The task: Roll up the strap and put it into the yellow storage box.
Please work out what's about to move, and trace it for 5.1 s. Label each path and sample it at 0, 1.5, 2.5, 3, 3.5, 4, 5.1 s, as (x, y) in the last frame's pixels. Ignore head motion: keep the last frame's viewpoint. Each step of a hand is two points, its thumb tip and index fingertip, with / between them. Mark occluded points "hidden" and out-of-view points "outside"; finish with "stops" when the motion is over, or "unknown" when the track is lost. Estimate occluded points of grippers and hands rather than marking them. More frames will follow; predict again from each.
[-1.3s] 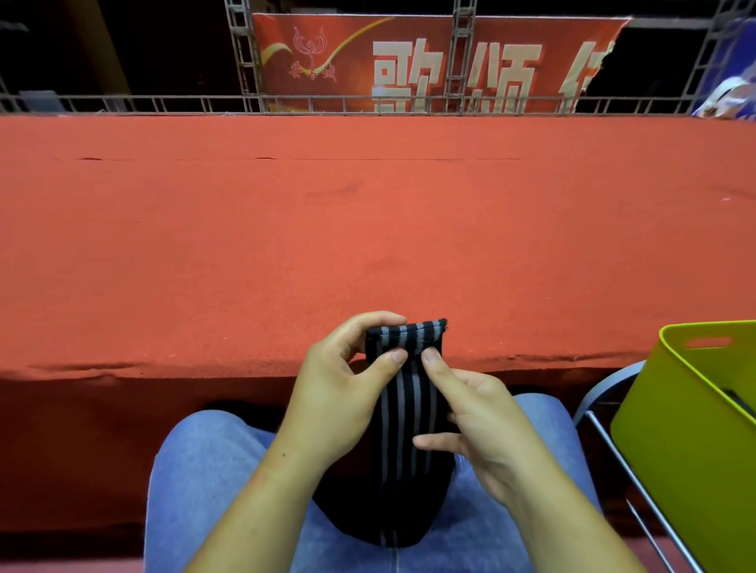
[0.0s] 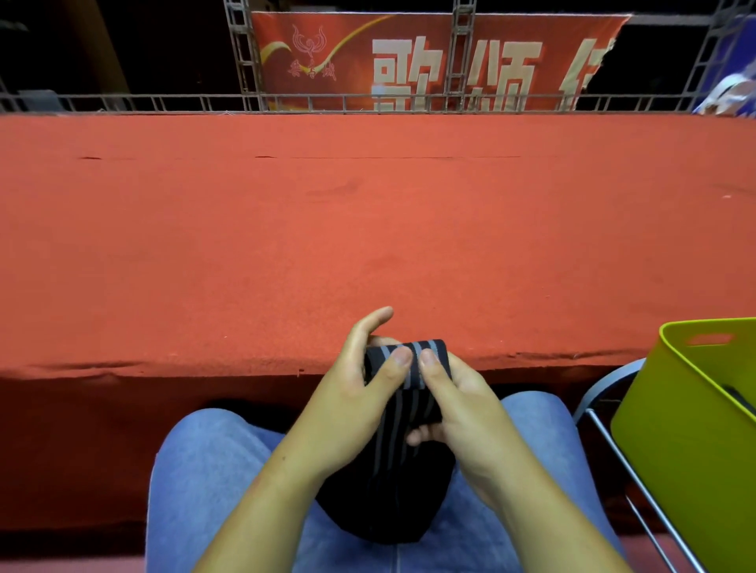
black strap with gray stripes: (405, 384) (406, 385) (419, 381) (415, 379) (411, 377) (412, 382) (421, 381)
left hand: (407, 348)/(397, 302) (400, 374)/(402, 352) (413, 390)/(416, 341) (407, 363)/(400, 333) (400, 364)/(403, 349) (399, 372)/(407, 347) (402, 389)/(427, 364)
right hand: (425, 347)/(395, 349) (423, 357)/(391, 375) (432, 350)/(408, 351) (425, 365)/(425, 327) (418, 371)/(423, 322) (431, 354)/(397, 355) (429, 347)/(409, 357)

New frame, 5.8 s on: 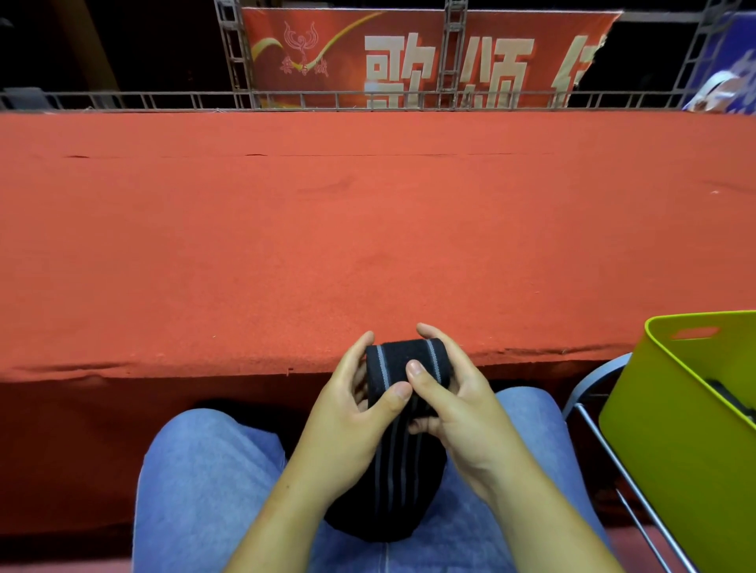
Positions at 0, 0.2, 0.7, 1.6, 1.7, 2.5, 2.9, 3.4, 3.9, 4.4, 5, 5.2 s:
left hand: (410, 389)/(377, 330) (401, 390)/(376, 329) (395, 393)/(387, 337) (379, 404)/(398, 349) (381, 404)/(391, 340) (395, 364)/(363, 315) (405, 365)/(369, 315) (388, 382)/(363, 314) (383, 396)/(386, 331) (377, 413)/(403, 340) (402, 398)/(394, 332) (392, 395)/(391, 344)
right hand: (408, 362)/(416, 323) (404, 364)/(412, 322) (414, 347)/(391, 349) (410, 366)/(405, 336) (401, 362)/(406, 330) (399, 370)/(408, 316) (411, 387)/(412, 316) (403, 361)/(386, 349) (407, 353)/(386, 352) (407, 350)/(388, 351) (411, 349)/(398, 345) (408, 343)/(390, 345)

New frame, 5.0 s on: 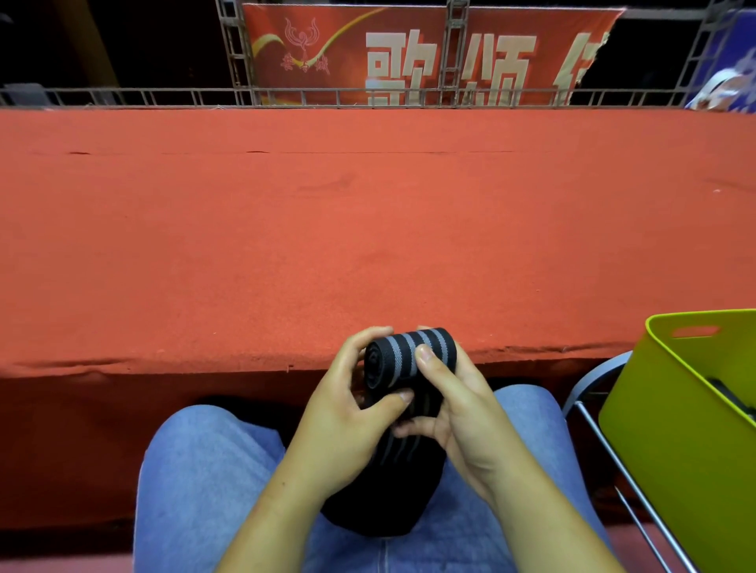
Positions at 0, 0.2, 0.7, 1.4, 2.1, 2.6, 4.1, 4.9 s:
black strap with gray stripes: (408, 364) (401, 364) (409, 369) (398, 369) (397, 369) (399, 373) (397, 378) (405, 376)
left hand: (403, 395)/(395, 329) (393, 392)/(392, 341) (413, 394)/(382, 326) (394, 387)/(367, 322) (393, 368)/(380, 330) (394, 385)/(387, 339) (393, 362)/(391, 343) (401, 373)/(380, 328)
right hand: (412, 346)/(399, 342) (409, 340)/(391, 342) (414, 353)/(413, 323) (405, 356)/(409, 321) (399, 366)/(395, 338) (411, 345)/(384, 349) (395, 370)/(400, 335) (412, 359)/(407, 341)

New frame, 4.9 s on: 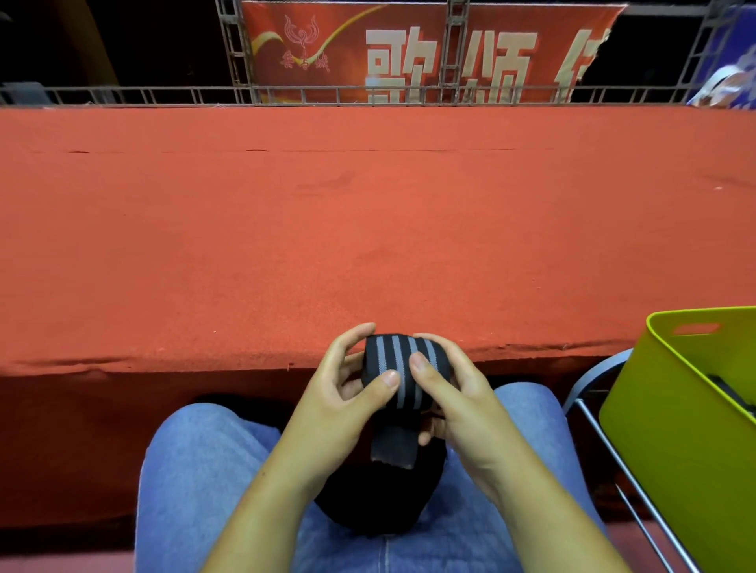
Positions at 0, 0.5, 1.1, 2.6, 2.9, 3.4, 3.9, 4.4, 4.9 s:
black strap with gray stripes: (405, 372) (429, 360) (417, 367) (418, 375) (428, 373) (443, 364) (533, 329) (706, 341) outside
left hand: (401, 370)/(380, 325) (383, 414)/(416, 389) (416, 405)/(417, 393) (439, 404)/(417, 324) (442, 399)/(419, 334) (454, 386)/(432, 320) (526, 275)/(539, 305) (724, 316)/(692, 308) outside
right hand: (411, 355)/(406, 338) (441, 338)/(424, 338) (424, 344)/(407, 347) (436, 345)/(413, 344) (444, 342)/(423, 344) (458, 326)/(427, 345) (548, 301)/(533, 299) (715, 349)/(685, 329) outside

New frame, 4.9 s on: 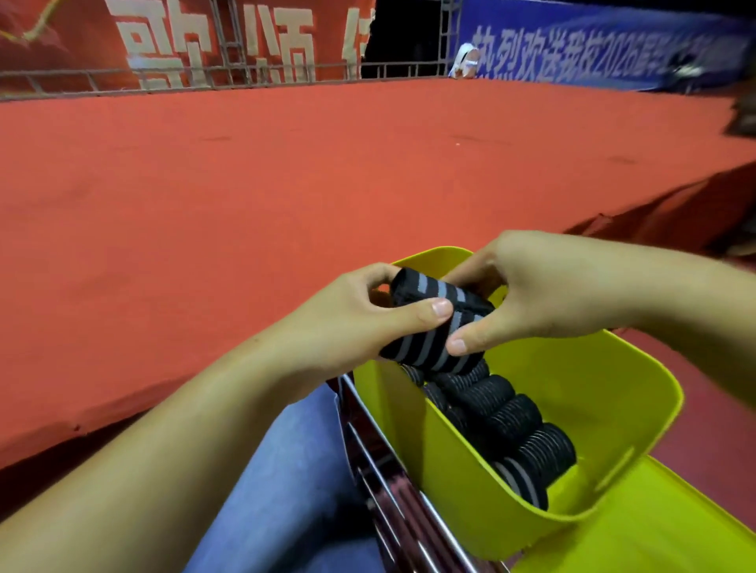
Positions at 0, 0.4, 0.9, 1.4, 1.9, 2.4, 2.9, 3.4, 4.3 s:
black strap with gray stripes: (435, 323) (487, 326) (441, 307) (392, 336) (398, 349) stops
left hand: (449, 311)/(429, 297) (502, 318)/(464, 306) (403, 278)/(401, 281) (393, 293)/(398, 292) stops
right hand: (437, 349)/(419, 316) (480, 350)/(462, 316) (451, 323)/(434, 294) (416, 336)/(396, 323) (425, 368)/(400, 333) (420, 375)/(379, 324) (413, 364)/(384, 325) (415, 374)/(387, 331) (411, 376)/(395, 334)

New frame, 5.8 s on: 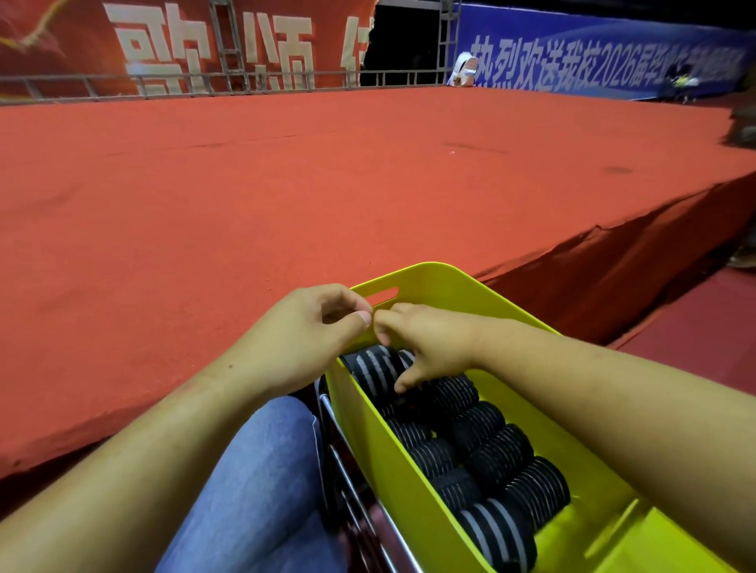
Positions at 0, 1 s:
left hand: (369, 312)/(375, 319) (509, 516)/(495, 550)
right hand: (395, 390)/(386, 343) (667, 490)/(690, 503)

